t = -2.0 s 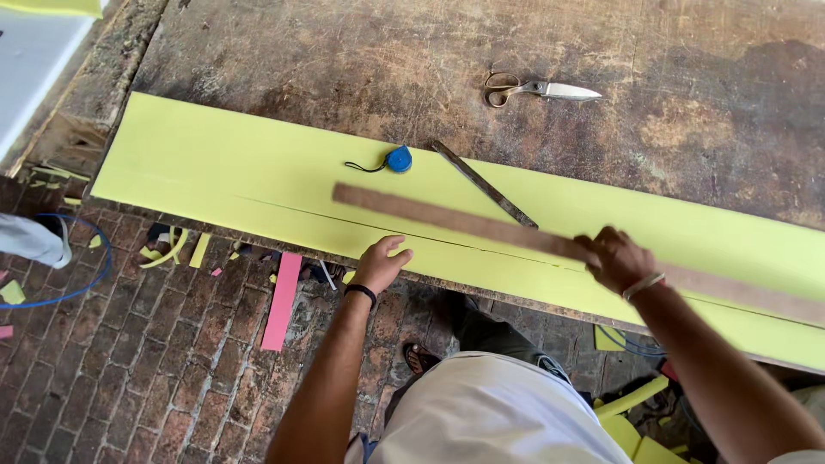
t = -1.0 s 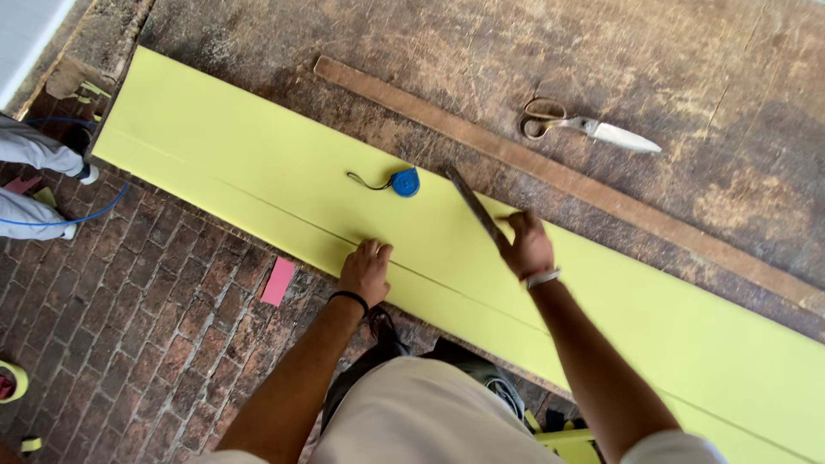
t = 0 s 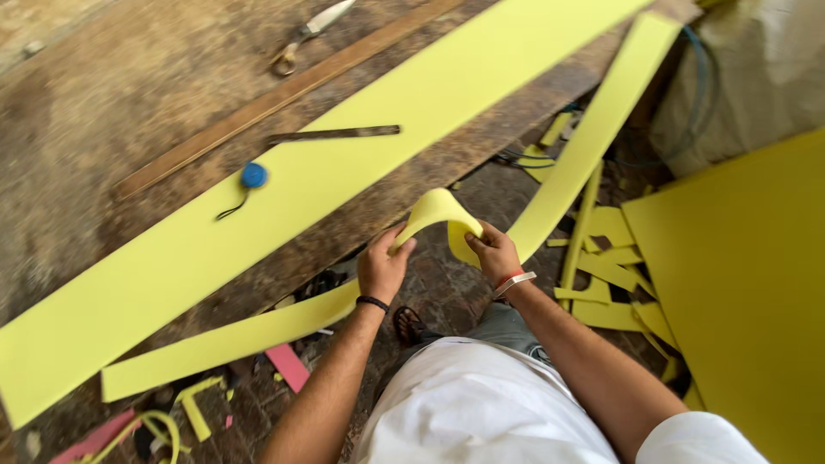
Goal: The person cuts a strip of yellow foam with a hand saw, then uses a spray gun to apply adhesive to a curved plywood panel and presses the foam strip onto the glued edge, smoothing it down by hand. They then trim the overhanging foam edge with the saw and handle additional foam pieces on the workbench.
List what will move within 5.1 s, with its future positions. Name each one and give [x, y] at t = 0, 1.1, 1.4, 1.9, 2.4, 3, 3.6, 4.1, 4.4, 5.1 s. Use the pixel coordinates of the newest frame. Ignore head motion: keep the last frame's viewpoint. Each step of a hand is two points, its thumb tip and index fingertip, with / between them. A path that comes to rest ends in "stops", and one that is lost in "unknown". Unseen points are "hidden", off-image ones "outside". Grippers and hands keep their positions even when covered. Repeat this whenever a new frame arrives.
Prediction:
long narrow yellow foam strip: [440, 206] [672, 185] [600, 192] hidden hidden hidden hidden hidden hidden hidden
left hand: [412, 241]/[402, 222] [554, 232]/[544, 226] unknown
right hand: [465, 232]/[464, 220] [617, 219]/[669, 195] [465, 244]/[474, 210] [292, 343]/[288, 310] [190, 412]/[174, 392] outside outside outside outside outside

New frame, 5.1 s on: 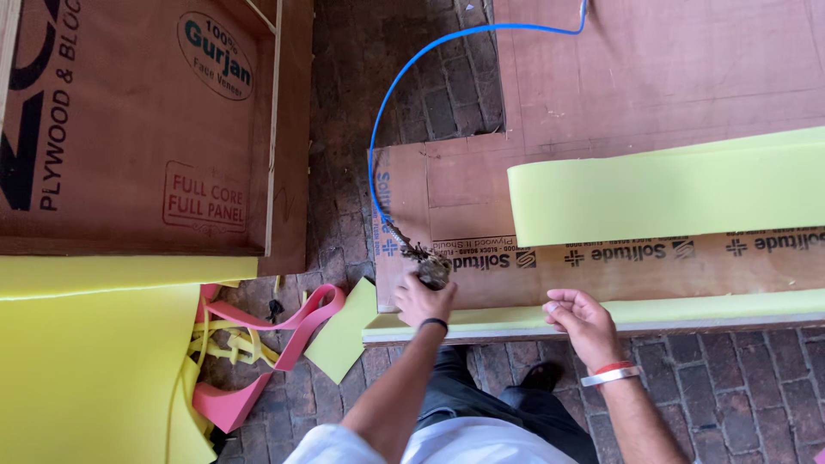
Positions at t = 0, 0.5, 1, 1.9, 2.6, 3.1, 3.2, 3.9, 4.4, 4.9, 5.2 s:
glue-crusted metal spray gun: [429, 268] [526, 258] [704, 281] outside outside outside outside outside outside outside outside
blue air hose: [406, 67] [756, 86] outside outside [702, 444] outside outside outside outside outside outside
left hand: [451, 288]/[413, 277] [531, 313]/[565, 236] [782, 337]/outside outside outside outside outside outside outside outside outside
right hand: [553, 307]/[551, 297] [572, 239]/[560, 197] [726, 311]/[706, 264] outside outside outside outside outside outside outside outside

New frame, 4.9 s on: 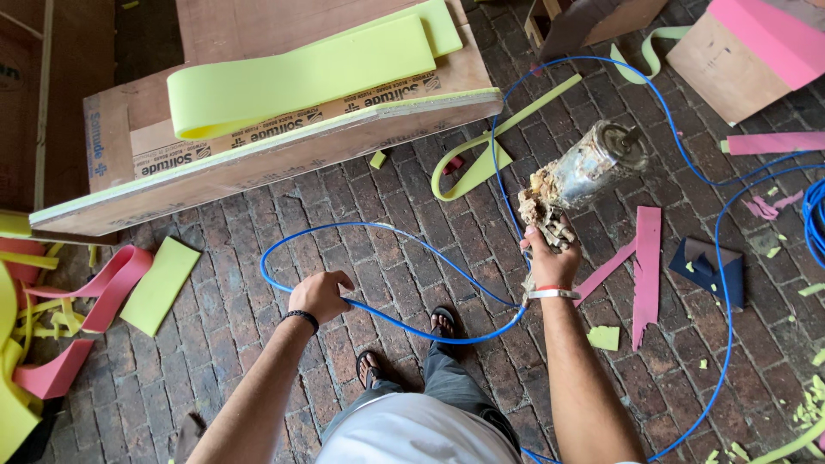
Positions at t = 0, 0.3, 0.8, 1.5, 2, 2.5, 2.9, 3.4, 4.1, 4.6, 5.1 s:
glue-crusted metal spray gun: [574, 180] [543, 177] [491, 169] [444, 165] [398, 177] [405, 200] [380, 201] [328, 183] [242, 238] [217, 253] [180, 244]
blue air hose: [348, 300] [335, 304] [320, 318] [301, 323] [248, 328] [214, 323] [216, 325] [198, 327] [136, 340] [121, 340] [98, 348]
left hand: [350, 307]/[349, 288] [336, 310]/[336, 290] [319, 326]/[318, 304] [296, 330]/[297, 309] [247, 338]/[247, 315] [211, 332]/[214, 310] [215, 332]/[217, 310] [193, 334]/[195, 311] [132, 349]/[138, 323] [112, 347]/[123, 323] [87, 357]/[98, 331]
right hand: [533, 227]/[548, 214] [501, 232]/[507, 220] [466, 230]/[471, 217] [428, 229]/[429, 216] [376, 237]/[379, 225] [365, 254]/[377, 239] [357, 258]/[365, 244] [309, 242]/[314, 231] [230, 294]/[240, 280] [200, 308]/[206, 296] [169, 300]/[178, 288]

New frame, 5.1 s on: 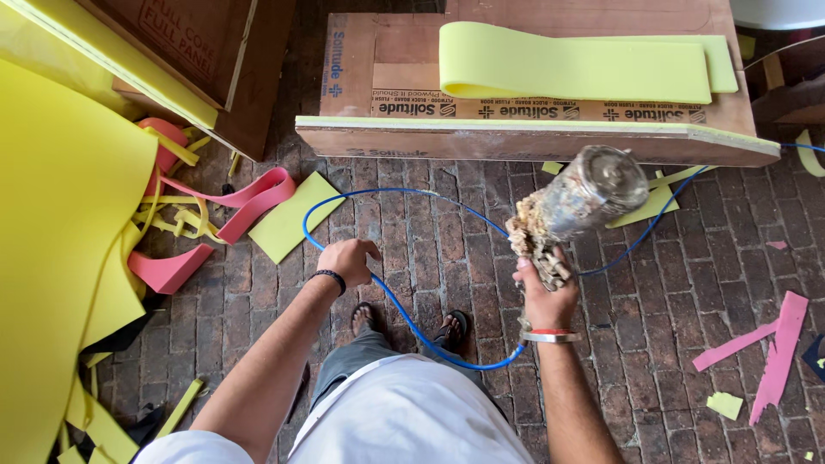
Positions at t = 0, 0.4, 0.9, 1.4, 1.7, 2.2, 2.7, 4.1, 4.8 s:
glue-crusted metal spray gun: [567, 210] [464, 197] [360, 191] [363, 210] [390, 225] [445, 250] [529, 244] [482, 203] [434, 206]
blue air hose: [374, 276] [304, 266] [232, 266] [226, 272] [240, 274] [279, 272] [347, 286] [370, 246] [345, 244]
left hand: [365, 281]/[375, 258] [294, 272]/[308, 248] [223, 271]/[237, 250] [216, 275]/[233, 254] [228, 276]/[247, 257] [273, 273]/[292, 259] [343, 291]/[355, 270] [368, 247]/[363, 238] [345, 244]/[339, 234]
right hand: [524, 260]/[532, 250] [427, 248]/[435, 234] [333, 239]/[345, 222] [340, 256]/[356, 238] [359, 266]/[375, 252] [404, 281]/[417, 270] [484, 282]/[493, 274] [446, 236]/[451, 228] [406, 238]/[411, 231]

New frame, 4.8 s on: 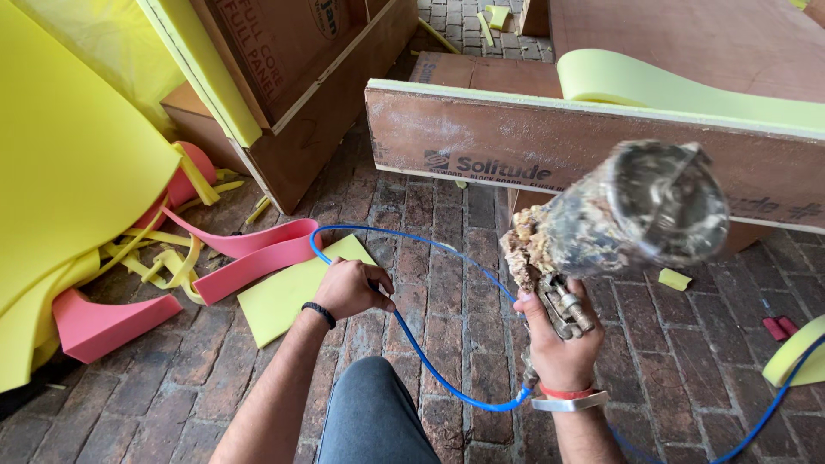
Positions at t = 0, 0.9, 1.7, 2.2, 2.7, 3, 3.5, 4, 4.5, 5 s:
glue-crusted metal spray gun: [599, 232] [550, 277] [721, 343] [821, 388] outside outside outside outside outside outside
blue air hose: [393, 311] [394, 331] [456, 351] [507, 363] [585, 380] [642, 376] [713, 364] [756, 374] [782, 380] [768, 381]
left hand: [393, 310]/[386, 293] [395, 329]/[395, 307] [456, 349]/[453, 326] [506, 362]/[503, 335] [589, 378]/[582, 350] [642, 373]/[637, 346] [713, 363]/[702, 339] [759, 374]/[735, 347] [781, 381]/[757, 354] [770, 380]/[747, 351]
right hand: [527, 295]/[537, 283] [499, 334]/[506, 322] [630, 373]/[644, 366] [710, 409]/[728, 406] outside outside outside outside outside outside

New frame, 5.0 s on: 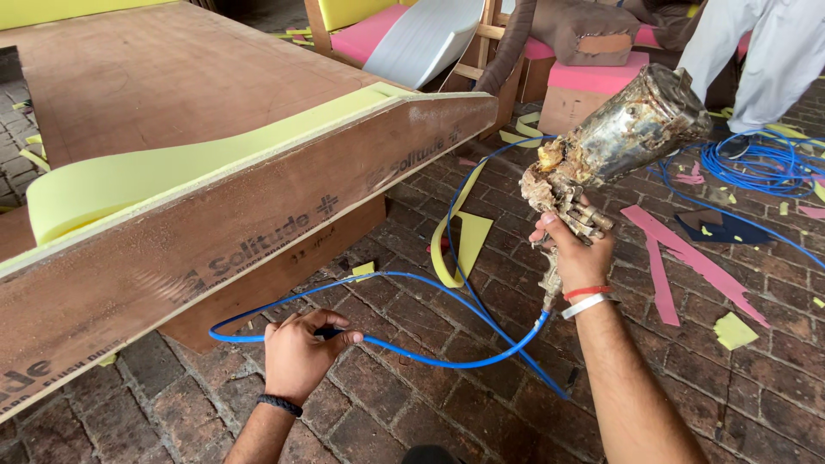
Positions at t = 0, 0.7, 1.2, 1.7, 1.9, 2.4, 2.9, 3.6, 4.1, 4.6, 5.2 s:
glue-crusted metal spray gun: [606, 148] [603, 160] [643, 153] [596, 170] [597, 155] [518, 190] [346, 212] [230, 282] [152, 310] [275, 248] [459, 206]
blue air hose: [365, 339] [373, 350] [379, 350] [371, 359] [352, 357] [317, 402] [189, 450] outside outside outside [300, 408]
left hand: [362, 340]/[341, 329] [369, 351]/[350, 336] [377, 353]/[357, 339] [369, 362]/[352, 347] [350, 363]/[333, 348] [311, 403]/[293, 379] [179, 450]/[154, 421] outside outside outside/[142, 461] [292, 410]/[282, 374]
right hand: [549, 214]/[555, 202] [558, 222]/[568, 208] [582, 210]/[601, 191] [549, 236]/[552, 226] [540, 226]/[545, 213] [488, 260]/[491, 248] [335, 301]/[333, 287] [235, 372]/[232, 357] [171, 413]/[162, 399] [280, 330]/[281, 310] [428, 279]/[433, 261]

